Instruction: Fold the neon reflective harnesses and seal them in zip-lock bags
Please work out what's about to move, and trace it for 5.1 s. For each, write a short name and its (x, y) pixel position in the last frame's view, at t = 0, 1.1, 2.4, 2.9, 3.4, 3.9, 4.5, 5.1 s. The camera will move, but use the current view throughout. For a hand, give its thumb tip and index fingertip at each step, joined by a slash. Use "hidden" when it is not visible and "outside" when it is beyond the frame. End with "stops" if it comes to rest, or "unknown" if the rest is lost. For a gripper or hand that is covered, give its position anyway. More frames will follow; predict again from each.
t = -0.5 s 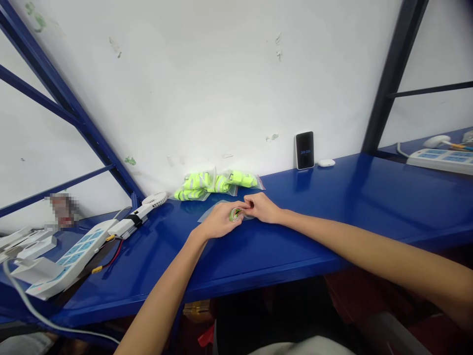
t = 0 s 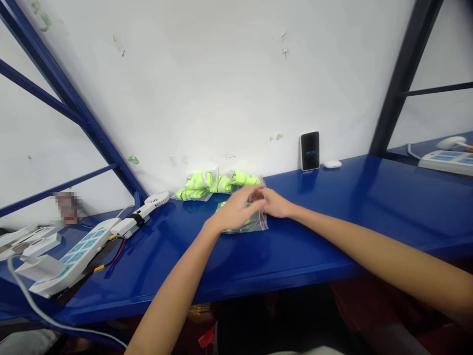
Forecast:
neon reflective harness: (238, 219) (235, 232) (237, 241) (238, 242) (235, 235) (232, 229) (234, 233) (235, 201)
clear zip-lock bag: (247, 223) (240, 232) (245, 239) (245, 239) (241, 233) (234, 227) (238, 229) (241, 202)
left hand: (264, 201)/(266, 186) (242, 204)/(239, 205) (250, 202)/(245, 210) (252, 207)/(247, 212) (244, 202)/(237, 205) (233, 200)/(228, 204) (228, 193)/(232, 197) (207, 189)/(213, 194)
right hand: (256, 208)/(251, 203) (251, 198)/(256, 209) (250, 209)/(251, 214) (250, 210)/(257, 215) (252, 207)/(260, 211) (258, 204)/(262, 208) (253, 204)/(272, 222) (254, 193)/(254, 195)

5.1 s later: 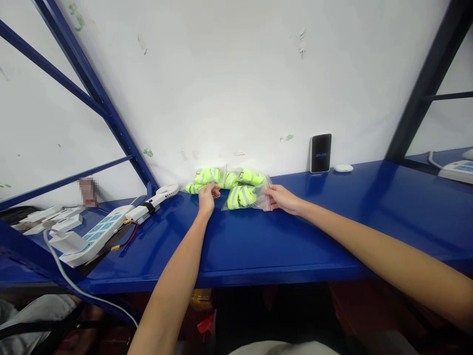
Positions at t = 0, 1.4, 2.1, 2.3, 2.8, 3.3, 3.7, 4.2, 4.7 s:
left hand: (215, 184)/(220, 189) (257, 199)/(257, 208) (259, 200)/(255, 208) (260, 200)/(255, 208) (257, 204)/(253, 207) (258, 201)/(253, 209) (254, 201)/(251, 208) (241, 188)/(245, 195) (229, 189)/(226, 191)
right hand: (260, 191)/(259, 193) (256, 195)/(256, 204) (259, 199)/(259, 207) (258, 201)/(257, 208) (257, 203)/(261, 211) (255, 201)/(260, 208) (255, 201)/(261, 208) (255, 195)/(257, 200) (269, 197)/(267, 193)

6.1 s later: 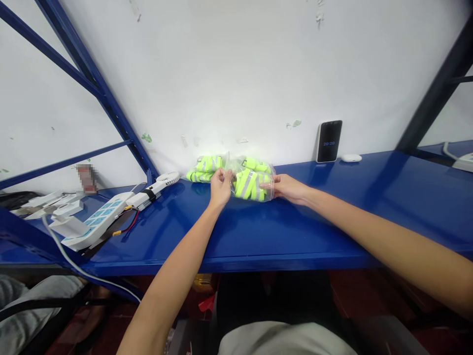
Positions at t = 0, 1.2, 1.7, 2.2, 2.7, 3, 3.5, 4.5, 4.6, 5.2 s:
neon reflective harness: (251, 185) (291, 162) (287, 161) (301, 160) stops
clear zip-lock bag: (251, 184) (200, 195) (179, 200) (178, 201) (179, 197) stops
neon reflective harness: (257, 166) (257, 166) (257, 166) (257, 166) (262, 174) (262, 174) (253, 181) (245, 181) (246, 181) (243, 178)
clear zip-lock bag: (259, 166) (259, 166) (259, 166) (259, 166) (264, 175) (265, 176) (256, 182) (251, 182) stops
left hand: (233, 169)/(226, 179) (196, 183)/(197, 183) (211, 191)/(201, 192) (202, 187)/(193, 192) (210, 184)/(212, 187) (223, 187)/(225, 191) (249, 189)/(252, 184) (262, 191)/(258, 192) (261, 191)/(257, 193) (252, 178)/(254, 183)
right hand: (258, 188)/(261, 188) (300, 160)/(311, 155) (289, 168)/(292, 153) (268, 187)/(264, 175) (278, 182)/(280, 178) (280, 182)/(276, 168) (268, 179)/(274, 172) (262, 188)/(261, 194) (262, 190)/(261, 196) (263, 184)/(265, 192)

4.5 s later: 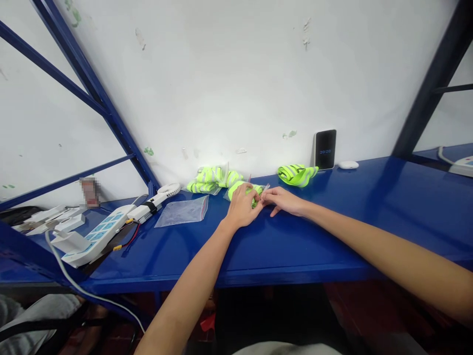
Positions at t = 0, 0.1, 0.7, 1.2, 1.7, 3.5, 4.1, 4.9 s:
neon reflective harness: (244, 193) (244, 193) (242, 190) (249, 194) (252, 194) (305, 183) (294, 181) (302, 178)
clear zip-lock bag: (250, 193) (250, 193) (249, 191) (252, 195) (257, 194) (182, 208) (178, 211) (178, 211)
neon reflective harness: (211, 175) (211, 175) (211, 175) (211, 175) (211, 175) (211, 175) (210, 175) (231, 196)
clear zip-lock bag: (214, 174) (214, 174) (214, 174) (214, 174) (214, 174) (214, 174) (213, 174) (235, 196)
left hand: (262, 201)/(258, 202) (261, 201)/(257, 203) (251, 188)/(254, 193) (231, 187)/(232, 187) (237, 191)/(237, 196) (166, 203)/(155, 197) (225, 179)/(219, 168) (255, 198)/(251, 199)
right hand: (261, 199)/(261, 204) (261, 200)/(261, 206) (262, 194)/(264, 202) (266, 198)/(270, 193) (265, 190)/(273, 200) (310, 179)/(312, 176) (283, 170)/(280, 169) (252, 195)/(251, 196)

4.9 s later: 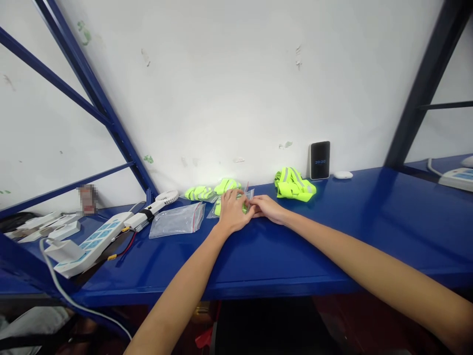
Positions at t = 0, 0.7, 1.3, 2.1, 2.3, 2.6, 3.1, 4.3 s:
neon reflective harness: (229, 205) (227, 205) (228, 205) (236, 204) (238, 205) (240, 206) (238, 200) (246, 203)
clear zip-lock bag: (233, 205) (232, 206) (233, 205) (240, 202) (241, 204) (243, 205) (239, 201) (246, 204)
left hand: (253, 207)/(249, 208) (245, 205)/(245, 209) (244, 202)/(245, 206) (226, 195)/(227, 193) (224, 194)/(222, 196) (227, 198)/(226, 205) (225, 194)/(220, 194) (232, 195)/(230, 201)

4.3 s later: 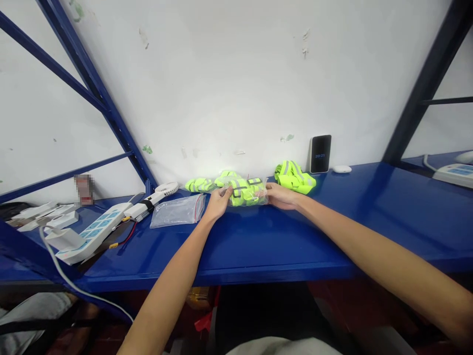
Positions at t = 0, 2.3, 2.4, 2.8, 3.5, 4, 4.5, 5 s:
neon reflective harness: (247, 193) (260, 175) stops
clear zip-lock bag: (247, 194) (183, 209) (183, 207) (182, 207) (170, 211) stops
bagged neon harness: (228, 177) (227, 184) (228, 186) (231, 195) (234, 196) (239, 196) (235, 199) (234, 201)
left hand: (233, 186)/(230, 192) (188, 213)/(179, 199) (185, 210)/(178, 198) (184, 201)/(183, 197) (205, 182)/(206, 184) (244, 192)/(245, 189) (239, 197)/(249, 194) (249, 201)/(248, 199)
right hand: (253, 195)/(251, 190) (237, 199)/(235, 199) (239, 202)/(236, 202) (245, 216)/(244, 216) (254, 182)/(253, 186) (261, 190)/(257, 193) (254, 198)/(255, 202) (255, 202)/(255, 206)

